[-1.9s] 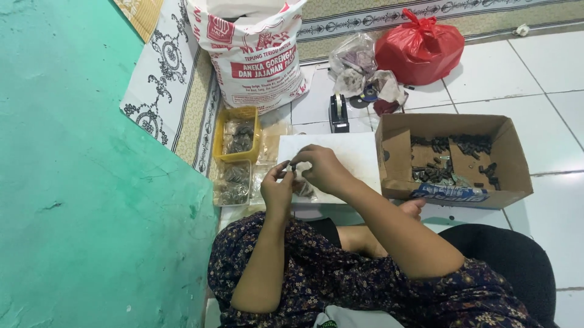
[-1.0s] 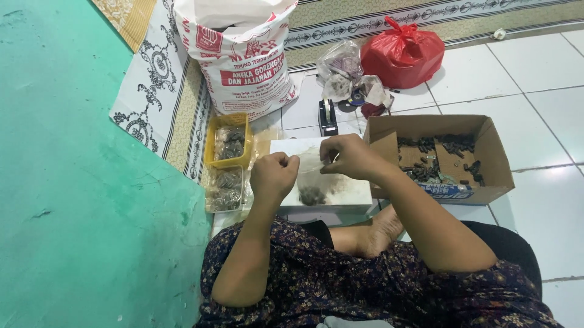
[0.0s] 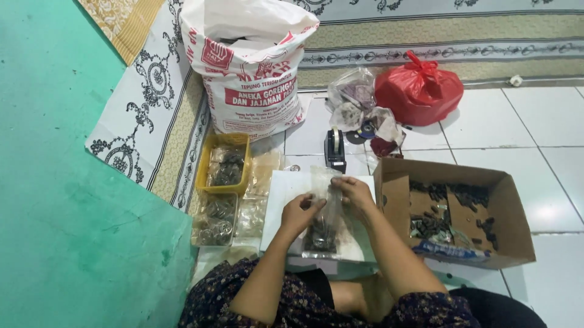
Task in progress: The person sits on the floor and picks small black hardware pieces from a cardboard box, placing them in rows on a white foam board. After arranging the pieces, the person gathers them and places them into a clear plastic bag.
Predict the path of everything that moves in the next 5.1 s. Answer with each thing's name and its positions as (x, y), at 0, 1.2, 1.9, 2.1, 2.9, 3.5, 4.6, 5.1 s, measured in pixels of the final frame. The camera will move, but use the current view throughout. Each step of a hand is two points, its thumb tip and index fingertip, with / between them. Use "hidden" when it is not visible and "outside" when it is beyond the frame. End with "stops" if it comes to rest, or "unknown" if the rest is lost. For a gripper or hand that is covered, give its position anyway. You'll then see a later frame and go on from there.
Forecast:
clear plastic bag of black hardware pieces: (323, 217) (321, 219) (320, 224) (320, 225) (328, 230) (332, 234) (332, 232) (321, 230)
left hand: (325, 201)/(311, 196) (307, 193)/(311, 195) (314, 203)/(308, 191) (305, 207)/(310, 201) (327, 205)/(331, 198) (344, 229)/(329, 198) (341, 232)/(329, 202) (324, 229)/(321, 197)
right hand: (331, 181)/(334, 179) (334, 184)/(334, 174) (336, 204)/(332, 197) (342, 202)/(333, 197) (329, 210)/(329, 201) (332, 209)/(331, 201) (334, 213)/(333, 211) (331, 214)/(329, 207)

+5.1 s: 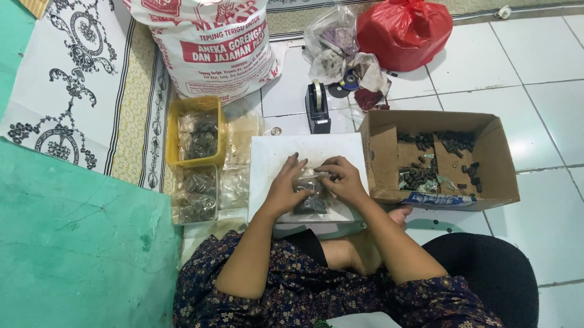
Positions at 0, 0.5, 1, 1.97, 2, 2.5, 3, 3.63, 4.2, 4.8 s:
clear plastic bag of black hardware pieces: (311, 195) (317, 205) (322, 209) (312, 194) stops
left hand: (314, 194)/(307, 161) (309, 182)/(312, 165) (312, 189)/(310, 167) (302, 169)/(298, 170) (303, 172)/(298, 169) (300, 180)/(298, 170) (300, 180)/(298, 170) (300, 179)/(298, 169) (304, 177)/(299, 169) (308, 181)/(299, 163)
right hand: (319, 177)/(317, 169) (313, 186)/(309, 176) (319, 189)/(310, 177) (327, 110)/(331, 114) (325, 111)/(330, 116) (324, 111)/(340, 112) (327, 133)/(338, 127) (322, 151)/(323, 154) (313, 188)/(321, 190) (315, 197)/(328, 199)

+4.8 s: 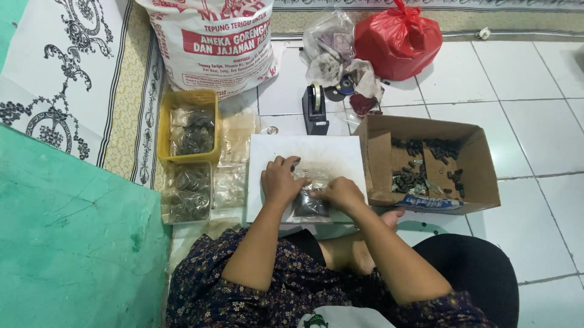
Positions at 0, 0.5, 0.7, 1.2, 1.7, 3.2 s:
clear plastic bag of black hardware pieces: (311, 198) (315, 190) (317, 174) (322, 179) (312, 182) (259, 151)
left hand: (307, 181)/(298, 163) (309, 170)/(309, 167) (299, 169)/(297, 146) (312, 170)/(294, 155) (308, 178)/(277, 161) (249, 145)/(228, 144)
right hand: (314, 197)/(326, 200) (315, 203)/(327, 187) (333, 189)/(335, 178) (330, 174)/(341, 163) (328, 181)/(334, 162) (267, 150)/(273, 139)

